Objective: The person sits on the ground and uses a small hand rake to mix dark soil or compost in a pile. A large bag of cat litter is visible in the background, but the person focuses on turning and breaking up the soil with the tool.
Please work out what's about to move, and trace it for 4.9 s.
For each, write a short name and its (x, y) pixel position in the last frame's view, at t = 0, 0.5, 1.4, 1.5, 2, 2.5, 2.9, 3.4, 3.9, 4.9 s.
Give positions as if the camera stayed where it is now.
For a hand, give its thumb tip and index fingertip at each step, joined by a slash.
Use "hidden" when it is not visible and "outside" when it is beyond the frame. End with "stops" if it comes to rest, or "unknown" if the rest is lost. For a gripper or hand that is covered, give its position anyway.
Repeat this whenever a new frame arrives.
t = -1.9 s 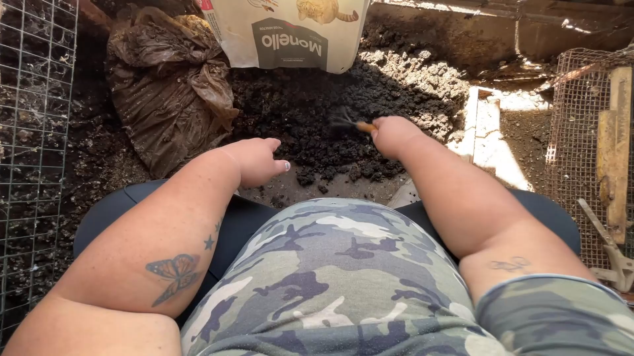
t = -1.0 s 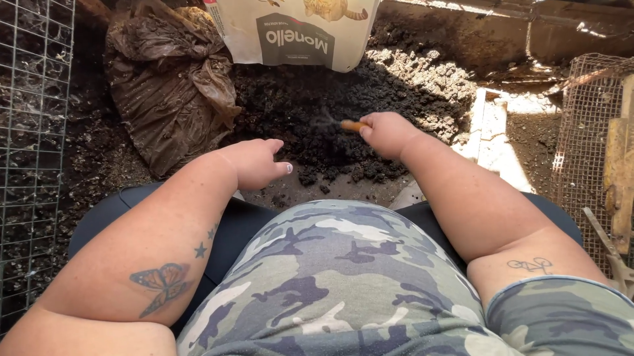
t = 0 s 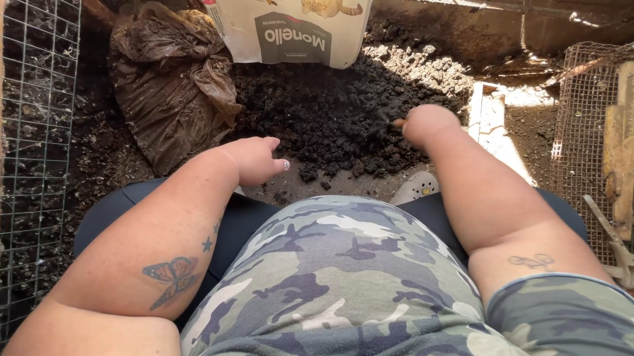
small hand rake with wooden handle: (393, 122) (401, 90) (415, 51) (419, 45) (451, 69) (450, 65) (444, 84) (391, 121) (368, 140) (393, 109)
right hand: (406, 128)/(411, 130) (425, 96)/(421, 96) (426, 79)/(432, 88) (422, 75)/(429, 81) (460, 82)/(469, 93) (451, 86)/(459, 99) (460, 96)/(464, 105) (405, 125)/(405, 124) (380, 150)/(385, 149) (414, 102)/(411, 108)

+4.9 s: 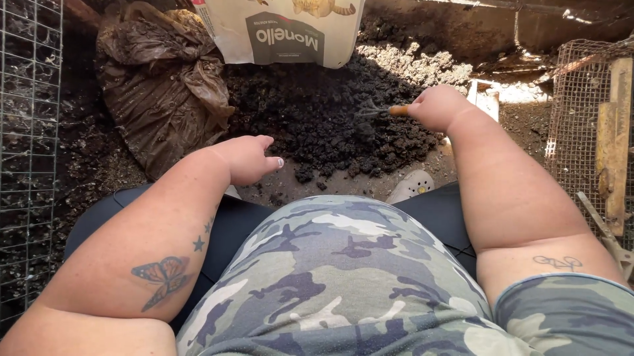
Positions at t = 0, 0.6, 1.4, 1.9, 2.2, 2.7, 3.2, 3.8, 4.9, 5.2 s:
small hand rake with wooden handle: (389, 111) (394, 99) (427, 105) (411, 134) (449, 114) (440, 98) (430, 55) (457, 52) (486, 32) (447, 80)
left hand: (279, 157)/(267, 139) (279, 159)/(266, 141) (282, 159)/(270, 141) (299, 153)/(286, 136) (301, 152)/(289, 137) (299, 150)/(285, 135) (294, 151)/(280, 139) (290, 151)/(277, 139) (289, 160)/(275, 140) (284, 157)/(269, 137)
right hand: (410, 103)/(407, 109) (400, 112)/(408, 115) (434, 115)/(436, 123) (426, 137)/(426, 141) (461, 114)/(463, 123) (438, 100)/(434, 94) (446, 92)/(432, 69) (462, 77)/(459, 82) (489, 91)/(485, 99) (448, 118)/(447, 119)

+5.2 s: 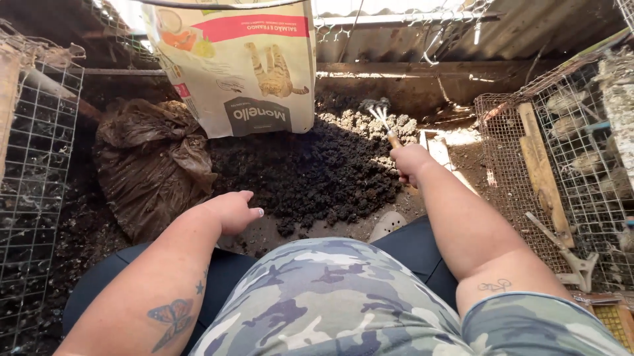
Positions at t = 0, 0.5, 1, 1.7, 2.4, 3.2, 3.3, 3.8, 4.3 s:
small hand rake with wooden handle: (389, 133) (378, 136) (389, 103) (385, 142) (380, 142) (376, 147) (373, 150) (349, 181) (348, 166)
right hand: (397, 161)/(397, 162) (369, 146)/(386, 172) (379, 126)/(389, 144) (390, 170)/(396, 170) (381, 169)/(386, 171) (382, 168)/(384, 171) (381, 165)/(383, 173) (360, 183)/(362, 181) (365, 178)/(360, 175)

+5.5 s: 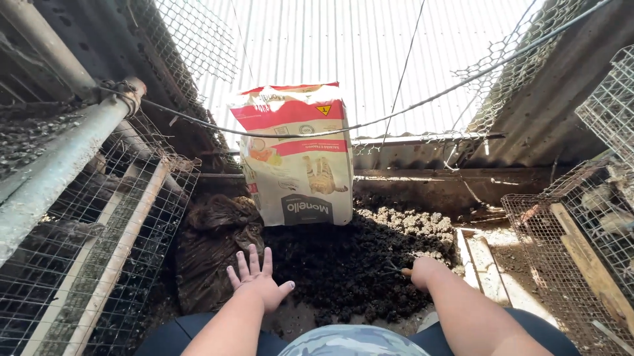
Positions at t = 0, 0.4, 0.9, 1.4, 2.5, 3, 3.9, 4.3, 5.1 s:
small hand rake with wooden handle: (401, 270) (406, 266) (403, 270) (397, 270) (384, 258) (365, 267) (409, 289) (409, 251) (400, 267)
left hand: (293, 283)/(266, 249) (290, 286)/(263, 248) (287, 275)/(253, 248) (301, 264)/(272, 238) (291, 284)/(277, 275) (292, 288)/(279, 279) stops
right hand: (428, 278)/(412, 277) (434, 271)/(406, 268) (433, 268)/(404, 271) (398, 272)/(405, 276) (395, 265)/(408, 268) (381, 279)/(387, 274) (417, 285)/(424, 290) (429, 254)/(422, 253) (412, 267)/(416, 268)

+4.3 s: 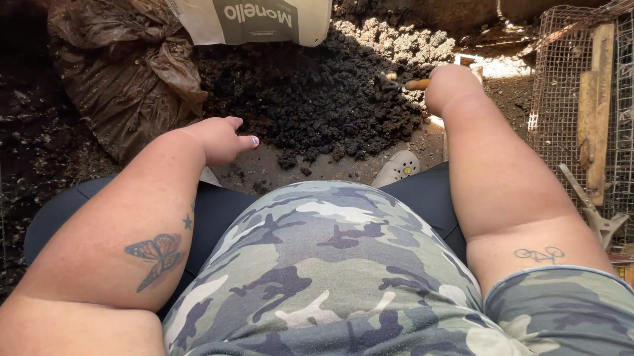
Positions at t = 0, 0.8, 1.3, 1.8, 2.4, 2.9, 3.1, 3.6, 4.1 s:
small hand rake with wooden handle: (407, 85) (394, 109) (403, 107) (407, 136) (392, 79) (369, 116) stops
left hand: (255, 137)/(236, 121) (251, 138)/(231, 124) (239, 144)/(237, 124) (253, 138)/(235, 123) stops
right hand: (436, 91)/(423, 88) (412, 110)/(414, 110) (413, 102)/(419, 106) (421, 123)/(421, 126) (414, 84)/(411, 80) (386, 115)/(387, 115) (389, 116)/(386, 110) (386, 116)/(387, 112) (379, 116)/(382, 113)

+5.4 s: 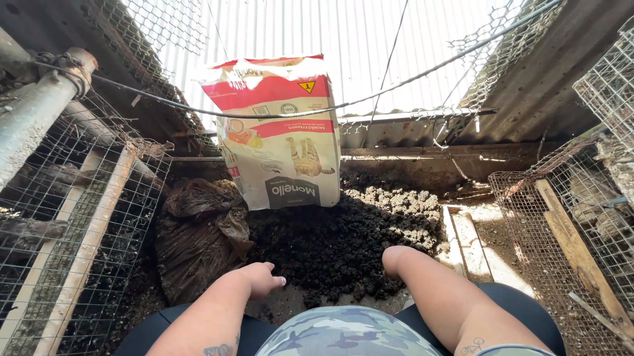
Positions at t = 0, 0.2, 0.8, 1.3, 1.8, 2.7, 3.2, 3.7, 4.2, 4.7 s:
small hand rake with wooden handle: (385, 269) (386, 270) hidden hidden (368, 256) (368, 255) (371, 258) (370, 257) (373, 252) (386, 246)
right hand: (388, 275)/(397, 275) (383, 277)/(397, 263) (393, 273)/(395, 274) (385, 277)/(393, 273) (385, 254)/(376, 261) (387, 261)/(385, 257) (401, 260)/(366, 258) (400, 260)/(366, 258) (405, 249)/(370, 253) (414, 241)/(383, 249)

